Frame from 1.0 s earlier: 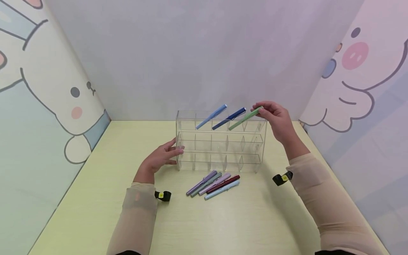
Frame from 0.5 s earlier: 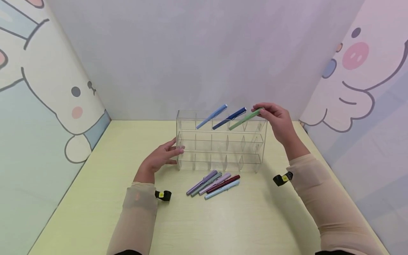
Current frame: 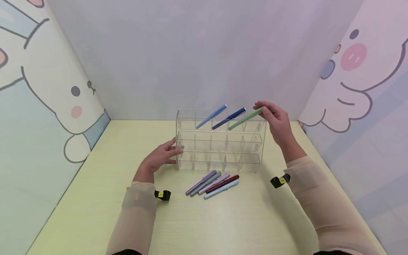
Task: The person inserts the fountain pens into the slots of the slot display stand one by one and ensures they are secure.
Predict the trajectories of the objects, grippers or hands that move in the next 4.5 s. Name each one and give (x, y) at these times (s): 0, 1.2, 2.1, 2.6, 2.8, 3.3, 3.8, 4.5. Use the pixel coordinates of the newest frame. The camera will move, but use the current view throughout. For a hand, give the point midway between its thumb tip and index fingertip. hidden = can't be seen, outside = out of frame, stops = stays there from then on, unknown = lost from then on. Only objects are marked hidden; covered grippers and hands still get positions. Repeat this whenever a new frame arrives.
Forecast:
right hand: (262, 106) (283, 122) (243, 156) (233, 173) (231, 179) (232, 187) (235, 186) (238, 186)

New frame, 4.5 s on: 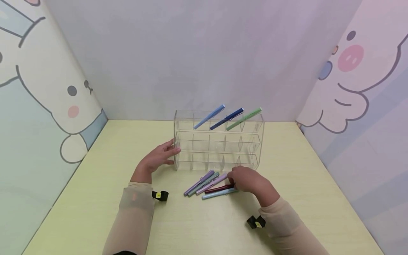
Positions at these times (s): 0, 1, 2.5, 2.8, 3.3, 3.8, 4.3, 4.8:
dark red fountain pen: (222, 188) (225, 185) (220, 175) (220, 171) (224, 142) (223, 132) (216, 137) (211, 138)
right hand: (236, 187) (238, 185) (218, 169) (219, 163) (234, 131) (237, 124) (228, 130) (223, 134)

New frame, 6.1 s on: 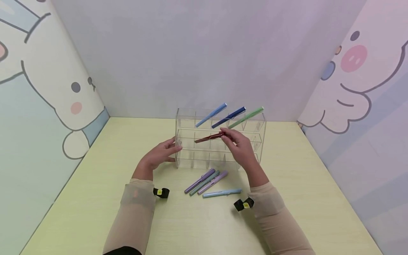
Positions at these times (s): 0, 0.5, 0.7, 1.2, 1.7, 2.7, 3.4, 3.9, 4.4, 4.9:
pale blue fountain pen: (222, 193) (222, 193) (222, 193) (222, 193) (222, 193) (223, 192) (235, 176) (233, 172) (231, 169) (237, 151)
right hand: (222, 133) (222, 133) (224, 131) (240, 131) (231, 159) (235, 195) (237, 177) (233, 170) (229, 164) (239, 141)

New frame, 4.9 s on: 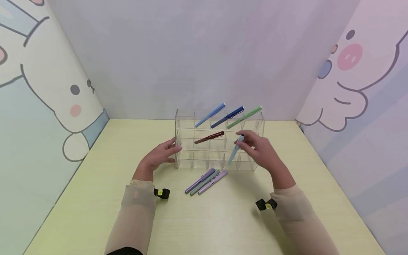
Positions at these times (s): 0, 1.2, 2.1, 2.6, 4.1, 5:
pale blue fountain pen: (236, 150) (231, 136) (227, 138) stops
right hand: (238, 140) (243, 129) (237, 133) (236, 132) (220, 157) (225, 182)

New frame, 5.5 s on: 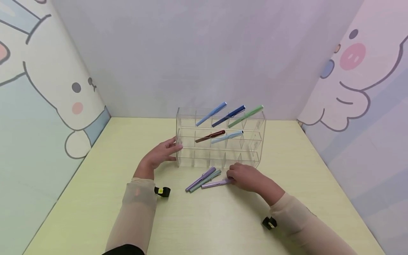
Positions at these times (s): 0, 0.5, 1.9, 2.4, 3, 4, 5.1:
pale lilac fountain pen: (219, 183) (220, 183) (227, 173) (229, 171) (260, 137) (248, 137) (243, 138)
right hand: (231, 183) (232, 183) (225, 170) (227, 167) (264, 129) (256, 133) (251, 136)

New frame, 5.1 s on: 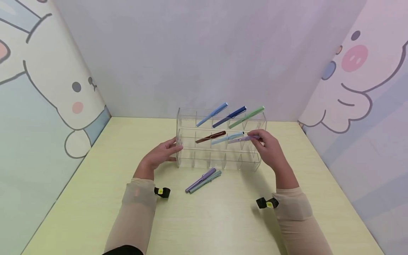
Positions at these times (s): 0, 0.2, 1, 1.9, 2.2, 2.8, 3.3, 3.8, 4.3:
gray-green fountain pen: (206, 181) (206, 181) (206, 181) (206, 181) (206, 182) (206, 182) (209, 179) (216, 173) (212, 174)
right hand: (252, 137) (252, 135) (255, 133) (213, 178) (213, 182) (221, 183) (225, 179) (220, 171) (210, 169)

